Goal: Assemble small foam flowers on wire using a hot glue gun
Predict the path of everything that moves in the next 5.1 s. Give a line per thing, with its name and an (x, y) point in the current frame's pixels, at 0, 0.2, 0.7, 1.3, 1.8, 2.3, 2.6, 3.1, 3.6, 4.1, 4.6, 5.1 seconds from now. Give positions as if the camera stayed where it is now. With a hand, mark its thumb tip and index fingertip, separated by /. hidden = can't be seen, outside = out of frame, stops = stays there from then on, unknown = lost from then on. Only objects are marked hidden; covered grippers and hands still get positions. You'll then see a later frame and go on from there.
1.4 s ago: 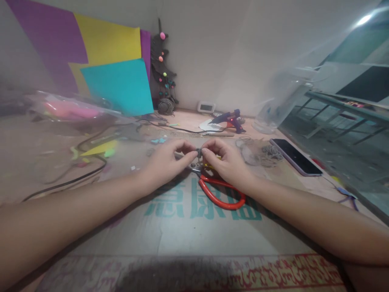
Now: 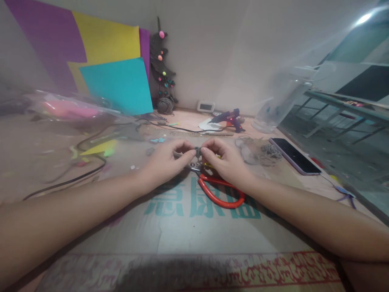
small teal foam flower: (198, 152) (198, 151) (198, 150) (198, 150) (198, 152) (198, 151) (198, 148) (195, 153) (197, 147) (193, 145) (195, 148) (191, 139)
left hand: (196, 151)/(195, 155) (195, 153)/(195, 156) (194, 150)/(193, 157) (195, 151)/(192, 156) (195, 153)/(193, 155) (195, 152)/(193, 158) (194, 151)/(195, 150) (203, 164)/(205, 165) (198, 152)/(195, 153) (191, 147)/(188, 153) (193, 150)/(190, 157) (189, 141)/(188, 147)
right hand: (201, 150)/(203, 153) (201, 149)/(203, 152) (201, 147)/(203, 152) (201, 148)/(202, 153) (200, 151)/(200, 154) (202, 148)/(203, 152) (200, 150)/(200, 153) (200, 153)/(199, 156) (201, 150)/(202, 153) (197, 153)/(198, 161) (203, 149)/(201, 149) (221, 162)/(219, 155)

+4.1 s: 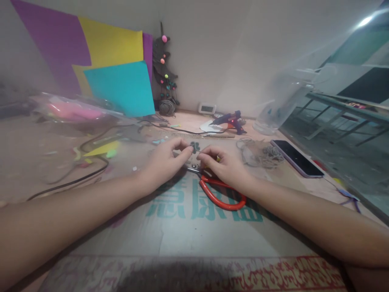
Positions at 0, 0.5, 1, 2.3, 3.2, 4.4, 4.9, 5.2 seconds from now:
small teal foam flower: (195, 147) (197, 150) (193, 141) (192, 136) (197, 144) (200, 149) (202, 150) (199, 150)
scissors with red and yellow handles: (208, 178) (208, 178) (208, 178) (262, 128) (245, 142) (240, 147) stops
short piece of twine: hidden hidden (208, 151) (216, 149) (218, 158) (215, 163) (221, 159) (217, 163)
left hand: (192, 149)/(190, 155) (195, 151)/(192, 159) (191, 143)/(189, 148) (185, 138)/(185, 140) (191, 146)/(188, 150) (196, 152)/(194, 152) stops
right hand: (199, 155)/(199, 162) (205, 150)/(203, 151) (223, 164)/(221, 157) (253, 132)/(258, 117) (238, 145)/(243, 128) (243, 144)/(238, 136) (243, 146)/(237, 136) (239, 147)/(237, 136)

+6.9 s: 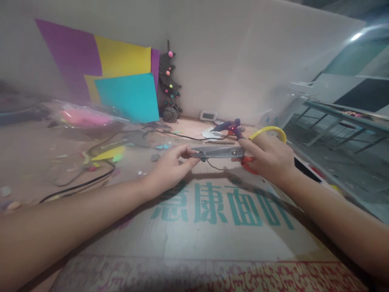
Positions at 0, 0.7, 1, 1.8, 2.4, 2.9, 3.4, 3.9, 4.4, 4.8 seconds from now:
scissors with red and yellow handles: (241, 152) (236, 148) (220, 161) (228, 159) stops
short piece of twine: (218, 169) (198, 179) stops
left hand: (198, 158)/(196, 159) (199, 156)/(195, 159) (200, 158)/(196, 161) (202, 163)/(197, 169) (200, 163)/(197, 168) (201, 165)/(197, 169) (201, 158)/(196, 164) (199, 160)/(197, 162) (199, 155)/(197, 164) (199, 159)/(196, 163)
right hand: (244, 150)/(239, 142) (231, 156)/(230, 139) (225, 167)/(221, 150) (206, 162)/(205, 163) (209, 155)/(203, 160) (204, 161)/(206, 163) (207, 157)/(207, 161) stops

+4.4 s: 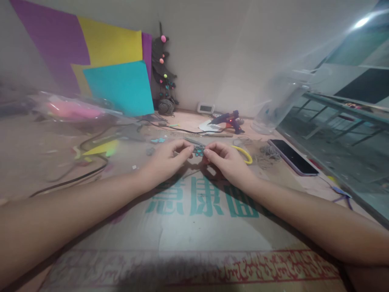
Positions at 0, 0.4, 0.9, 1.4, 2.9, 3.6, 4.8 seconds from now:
left hand: (195, 148)/(193, 157) (195, 152)/(192, 156) (194, 145)/(190, 155) (194, 144)/(191, 161) (196, 156)/(194, 154) (191, 154)/(197, 151) (191, 150)/(192, 147)

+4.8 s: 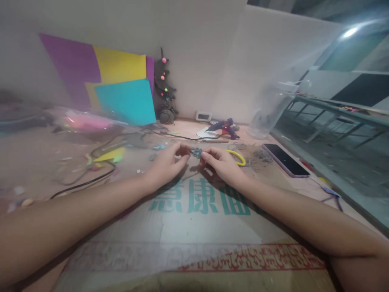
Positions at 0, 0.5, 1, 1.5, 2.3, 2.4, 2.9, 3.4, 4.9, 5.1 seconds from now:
left hand: (189, 155)/(190, 152) (188, 156)/(191, 151) (192, 156)/(191, 160) (193, 156)/(188, 164) (192, 156)/(188, 161) (192, 155)/(187, 160) (190, 152)/(188, 159) stops

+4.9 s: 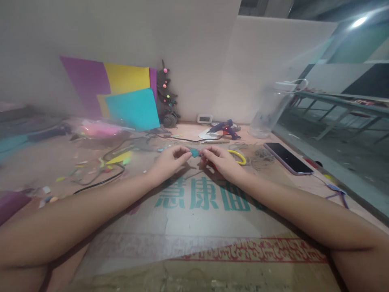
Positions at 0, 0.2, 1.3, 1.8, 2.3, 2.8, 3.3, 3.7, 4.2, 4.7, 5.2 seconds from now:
small teal foam flower: (194, 152) (194, 153) (183, 142) (146, 200) (146, 200) (145, 203) (150, 202) (151, 204) (152, 196) (195, 150) (195, 154)
scissors with red and yellow handles: (226, 157) (226, 157) (226, 151) (227, 163) (227, 177) stops
left hand: (193, 154)/(190, 158) (192, 153)/(188, 157) (183, 143)/(181, 149) (184, 145)/(182, 151) (185, 145)/(183, 150) (185, 145)/(183, 149) (186, 150)/(187, 149) (187, 152)/(188, 150) (187, 152)/(187, 150) (188, 147)/(190, 154) (193, 156)/(189, 161)
right hand: (202, 150)/(202, 156) (202, 153)/(202, 155) (231, 156)/(221, 148) unknown

